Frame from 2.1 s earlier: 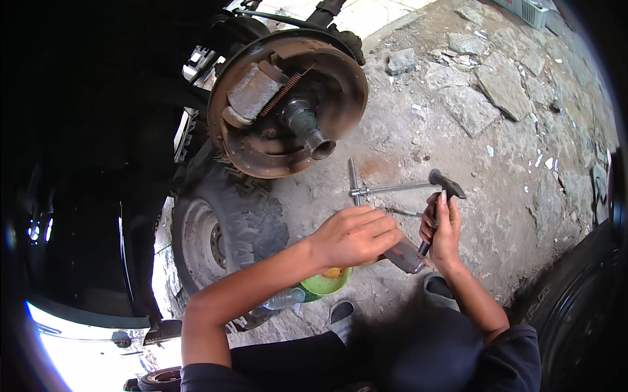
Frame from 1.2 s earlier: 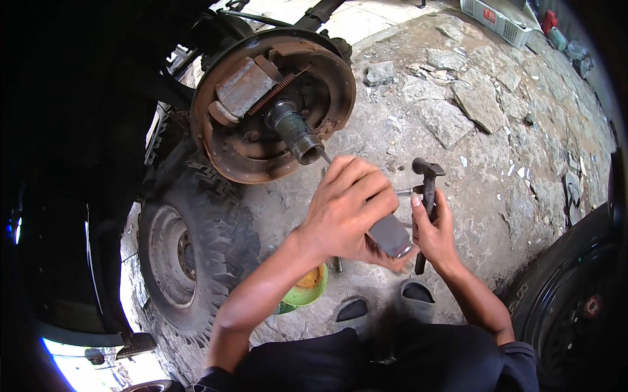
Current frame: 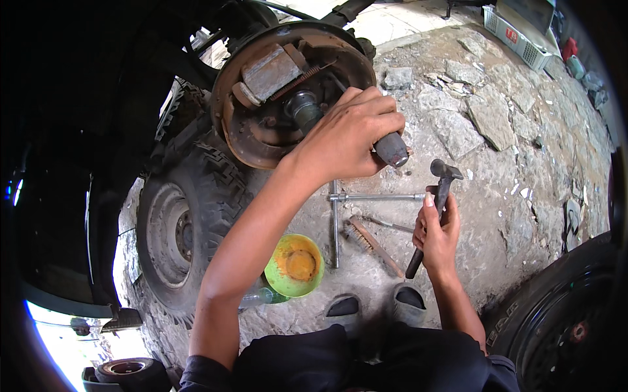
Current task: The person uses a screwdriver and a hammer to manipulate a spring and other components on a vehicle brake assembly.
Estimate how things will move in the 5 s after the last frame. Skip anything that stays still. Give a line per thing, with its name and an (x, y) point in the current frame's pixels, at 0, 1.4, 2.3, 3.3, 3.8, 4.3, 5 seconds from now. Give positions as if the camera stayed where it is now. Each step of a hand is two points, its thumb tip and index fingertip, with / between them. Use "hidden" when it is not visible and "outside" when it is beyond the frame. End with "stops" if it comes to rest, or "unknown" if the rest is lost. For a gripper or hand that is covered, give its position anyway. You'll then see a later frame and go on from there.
screwdriver with dark handle: (371, 124) (324, 229) (337, 220) (354, 216) (339, 155) (366, 127) (360, 126)
steel hammer with dark handle: (440, 198) (406, 224) (394, 234) (410, 222) (421, 217) stops
left hand: (401, 154)/(390, 133) (306, 206)/(332, 223) (230, 187)/(262, 182) (350, 224)/(335, 187) (353, 169)/(361, 153) (366, 145)/(385, 123) (364, 142)/(367, 129)
right hand: (427, 197)/(428, 194) (392, 226)/(397, 224) (381, 239)/(380, 249) (398, 221)/(391, 227) (408, 214)/(405, 223) (412, 213)/(411, 222) (411, 214)/(407, 219)

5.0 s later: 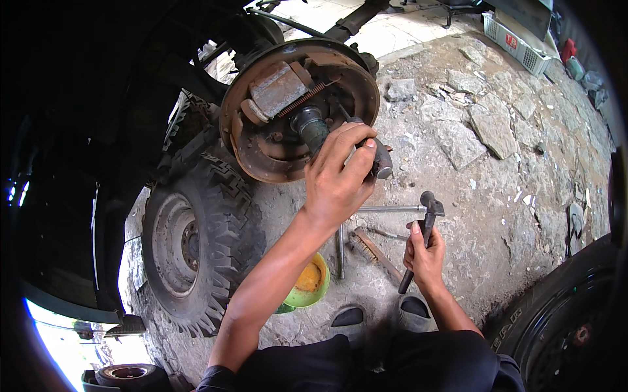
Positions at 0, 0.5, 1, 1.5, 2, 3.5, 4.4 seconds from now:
screwdriver with dark handle: (365, 141) (365, 140) (356, 146) (354, 136) (357, 139) (369, 146) (386, 146)
steel hammer with dark handle: (426, 227) (424, 228) (435, 238) (399, 238) (409, 261) (421, 248) (475, 239)
left hand: (369, 157)/(372, 145) (369, 155)/(370, 142) (386, 147)/(380, 136) (383, 151)/(365, 141) (390, 155)/(369, 143) (387, 160)/(380, 149) (386, 169)/(396, 149)
right hand: (415, 225)/(411, 230) (413, 227)/(409, 232) (407, 244)/(410, 235) (384, 244)/(384, 237) (387, 253)/(391, 250) (397, 249)/(401, 229) (479, 255)/(450, 237)

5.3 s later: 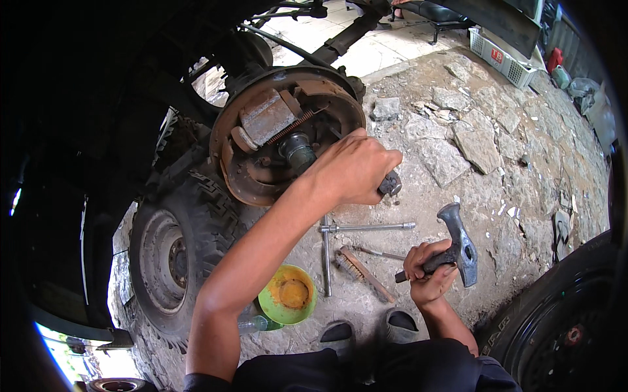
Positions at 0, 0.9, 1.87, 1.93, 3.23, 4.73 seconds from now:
screwdriver with dark handle: (371, 164) (362, 148) (365, 151) (366, 152) (365, 153) (371, 154)
steel hammer with dark handle: (446, 257) (416, 232) (412, 218) (425, 242) (427, 244) (434, 238)
left hand: (366, 188)/(375, 170) (380, 171)/(373, 157) (376, 178)/(374, 161) (376, 178)/(374, 161) (376, 178)/(372, 162) (386, 176)/(382, 165)
right hand: (449, 271)/(424, 257) (393, 238)/(393, 246) (409, 247)/(402, 234) (411, 251)/(403, 236) (414, 243)/(399, 238) (431, 254)/(413, 235)

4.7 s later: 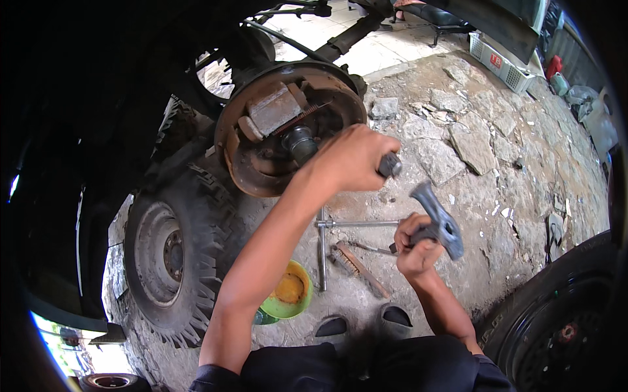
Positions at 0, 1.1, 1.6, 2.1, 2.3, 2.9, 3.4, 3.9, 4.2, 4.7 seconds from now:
screwdriver with dark handle: (371, 150) (404, 174) (392, 164) (366, 156) stops
steel hammer with dark handle: (431, 231) (457, 180) (447, 177) (422, 174) (420, 175) (419, 174) (418, 173) (417, 173) (417, 174) (424, 165)
left hand: (384, 172)/(381, 161) (416, 197)/(430, 177) (360, 176)/(382, 169) (349, 136)/(360, 135) (347, 134)/(358, 135) (346, 132)/(357, 134) (348, 133)/(358, 134) (347, 132)/(357, 134) (347, 132)/(359, 134) (342, 131)/(353, 132)
right hand: (427, 247)/(410, 229) (428, 187)/(437, 185) (429, 162)/(425, 182) (391, 172)/(409, 187) (391, 172)/(407, 187) (388, 170)/(404, 189) (389, 170)/(406, 189) (389, 171)/(405, 189) (389, 170)/(405, 188) (417, 170)/(415, 186)

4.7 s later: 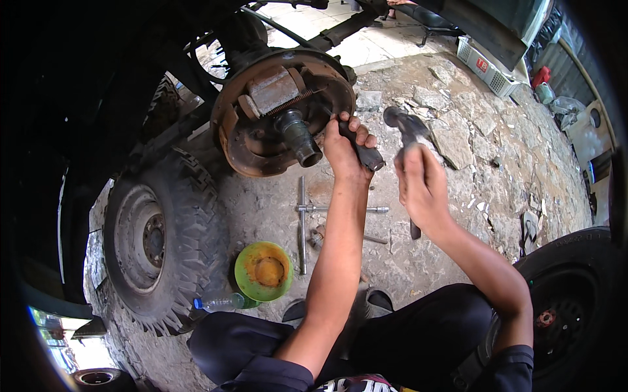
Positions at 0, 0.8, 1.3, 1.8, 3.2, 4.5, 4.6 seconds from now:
steel hammer with dark handle: (410, 151) (416, 210) (416, 212) (413, 200) (399, 200) (413, 198) (413, 192)
right hand: (403, 155)/(400, 171) (404, 210)/(402, 205) (400, 203)/(401, 200) (407, 207)/(398, 203) (388, 213)/(393, 209) (395, 207)/(396, 199) (397, 203)/(399, 193)

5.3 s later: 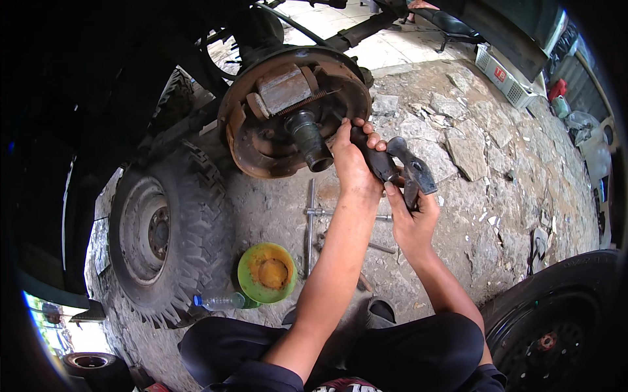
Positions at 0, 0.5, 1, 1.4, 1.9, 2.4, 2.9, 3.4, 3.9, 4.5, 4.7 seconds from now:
steel hammer with dark handle: (412, 183) (410, 182) (399, 192) (399, 191) (413, 224) (402, 231) (406, 219) (410, 223) (417, 230) (404, 210) (413, 215)
right hand: (387, 187)/(397, 172) (386, 183)/(396, 181) (381, 192)/(391, 186) (381, 191)/(391, 186) (378, 215)/(397, 206) (380, 229)/(392, 218) (377, 223)/(398, 214) (382, 222)/(400, 213) (383, 226)/(400, 215) (386, 219)/(400, 209) (388, 217)/(401, 210)

